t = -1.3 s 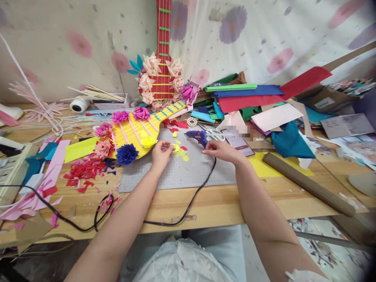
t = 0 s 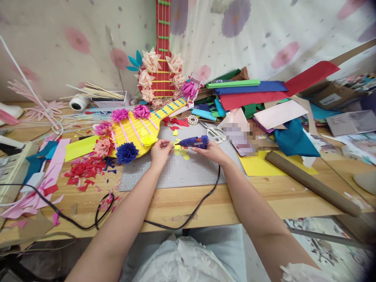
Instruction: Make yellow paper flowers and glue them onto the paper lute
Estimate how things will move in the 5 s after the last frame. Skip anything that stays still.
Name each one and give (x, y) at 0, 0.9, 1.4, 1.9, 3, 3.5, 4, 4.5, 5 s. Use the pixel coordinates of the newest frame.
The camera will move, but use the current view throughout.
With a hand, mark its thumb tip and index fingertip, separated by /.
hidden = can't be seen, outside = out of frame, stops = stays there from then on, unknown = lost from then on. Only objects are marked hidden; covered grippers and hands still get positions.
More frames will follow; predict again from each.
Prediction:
blue hot glue gun: (196, 142) (196, 141) (203, 130) (201, 133) stops
yellow paper petal: (176, 146) (177, 145) (177, 145) (168, 131) (155, 152) (153, 148) (152, 146) hidden hidden
left hand: (173, 143)/(170, 142) (175, 144)/(171, 143) (175, 145)/(172, 143) (169, 132)/(160, 134) (130, 126)/(122, 117) (147, 150)/(147, 124) (150, 148)/(153, 123) (150, 145)/(155, 122) (147, 146)/(156, 124)
right hand: (191, 148)/(194, 150) (191, 147)/(193, 147) (197, 134)/(201, 138) (197, 142)/(207, 142) (155, 151)/(162, 145) (152, 149)/(159, 142) (150, 146)/(158, 140) (154, 142)/(160, 136) (158, 141)/(164, 134)

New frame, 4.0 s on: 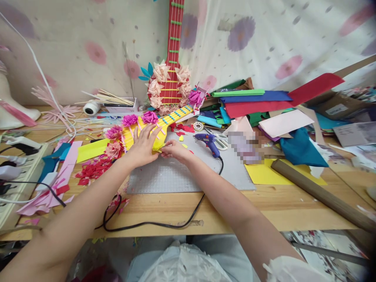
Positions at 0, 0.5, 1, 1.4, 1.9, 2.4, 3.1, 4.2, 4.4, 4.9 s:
blue hot glue gun: (207, 140) (207, 140) (207, 140) (207, 140) (207, 140) (207, 140) (208, 140) (202, 146) (203, 146) (206, 140)
left hand: (157, 152)/(162, 128) (158, 149)/(163, 127) (155, 150)/(164, 129) (172, 142)/(181, 125) (182, 159)/(181, 148) (185, 155)/(180, 148) (182, 149)/(179, 149) (180, 148)/(178, 149) (181, 149)/(178, 149) (183, 151)/(181, 150)
right hand: (158, 150)/(165, 145) (162, 146)/(168, 141) (166, 145)/(171, 139) (192, 154)/(189, 151) (196, 157)/(194, 156) (188, 157)/(188, 151) (208, 148)/(216, 151) (199, 152)/(199, 152) (199, 152)/(200, 153) (202, 145)/(202, 148)

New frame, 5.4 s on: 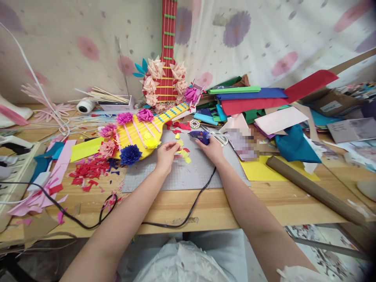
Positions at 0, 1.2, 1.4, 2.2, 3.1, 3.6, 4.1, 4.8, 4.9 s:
yellow paper petal: (180, 143) (174, 138) (174, 137) (177, 138) (167, 147) (159, 146) hidden hidden hidden
left hand: (180, 143)/(177, 143) (174, 140)/(174, 143) (174, 139)/(174, 143) (177, 140)/(178, 142) (159, 141)/(156, 116) (155, 140)/(149, 118) stops
right hand: (196, 140)/(204, 141) (198, 143)/(203, 140) (199, 140)/(202, 136) (177, 139)/(180, 139) (168, 145)/(173, 141) (159, 146)/(163, 140) (157, 143)/(160, 138) (160, 145)/(162, 138) (160, 146)/(160, 138)

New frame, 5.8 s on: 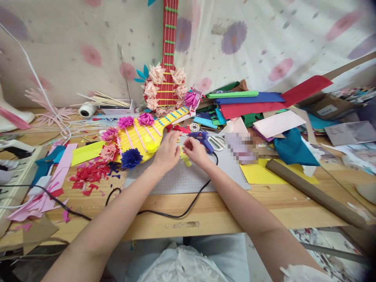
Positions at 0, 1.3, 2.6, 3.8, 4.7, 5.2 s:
blue hot glue gun: (202, 139) (202, 139) (202, 139) (202, 139) (210, 131) (199, 148)
left hand: (176, 146)/(180, 132) (175, 155)/(175, 142) (175, 153)/(175, 140) (179, 152)/(177, 144) (178, 151)/(179, 149) (176, 150)/(175, 148)
right hand: (182, 148)/(183, 146) (183, 155)/(182, 150) (184, 150)/(185, 146) (189, 152)/(188, 146) (205, 139)/(206, 137) (195, 153)/(196, 152)

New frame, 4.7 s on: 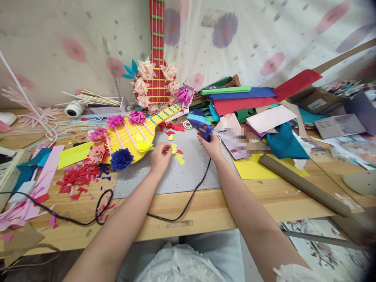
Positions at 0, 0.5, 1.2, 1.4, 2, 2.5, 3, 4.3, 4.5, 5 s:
blue hot glue gun: (203, 129) (192, 146) (192, 146) (192, 146) (193, 144) (197, 138) (194, 137) (196, 139) stops
yellow paper petal: (174, 147) (173, 150) (174, 150) (174, 150) (174, 148) (170, 140) (130, 134) (144, 157) (146, 158) (161, 153)
left hand: (171, 150)/(172, 149) (169, 149)/(168, 147) (169, 149)/(169, 147) (169, 149)/(169, 147) (171, 150)/(170, 148) (167, 142)/(164, 141) (129, 136)/(119, 128) (139, 153)/(143, 139) (143, 152)/(149, 137) (152, 148)/(159, 133)
right hand: (198, 137)/(199, 135) (188, 152)/(189, 151) (188, 152)/(188, 149) (188, 152)/(188, 149) (189, 149)/(191, 149) (191, 143)/(199, 140) (186, 148)/(195, 151) (143, 159)/(147, 158) (145, 159)/(151, 158) (163, 155)/(167, 150)

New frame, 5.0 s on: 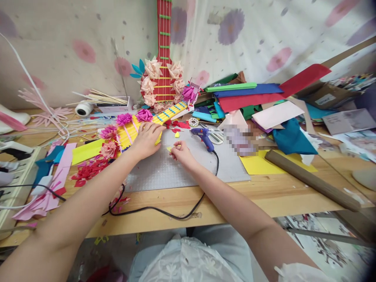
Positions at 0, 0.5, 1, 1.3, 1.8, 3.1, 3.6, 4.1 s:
yellow paper petal: (169, 149) (159, 147) hidden hidden hidden hidden hidden hidden
left hand: (160, 144)/(167, 129) (158, 140)/(158, 126) (158, 140)/(158, 127) (158, 142)/(158, 128) (154, 147)/(160, 128) (179, 150)/(178, 147) (179, 150)/(179, 150) (175, 139)/(179, 145)
right hand: (171, 151)/(174, 145) (159, 149)/(163, 142) (158, 147)/(161, 141) (160, 144)/(163, 139) (162, 144)/(164, 139) (188, 147)/(187, 145) (182, 144)/(180, 137) (185, 144)/(183, 142)

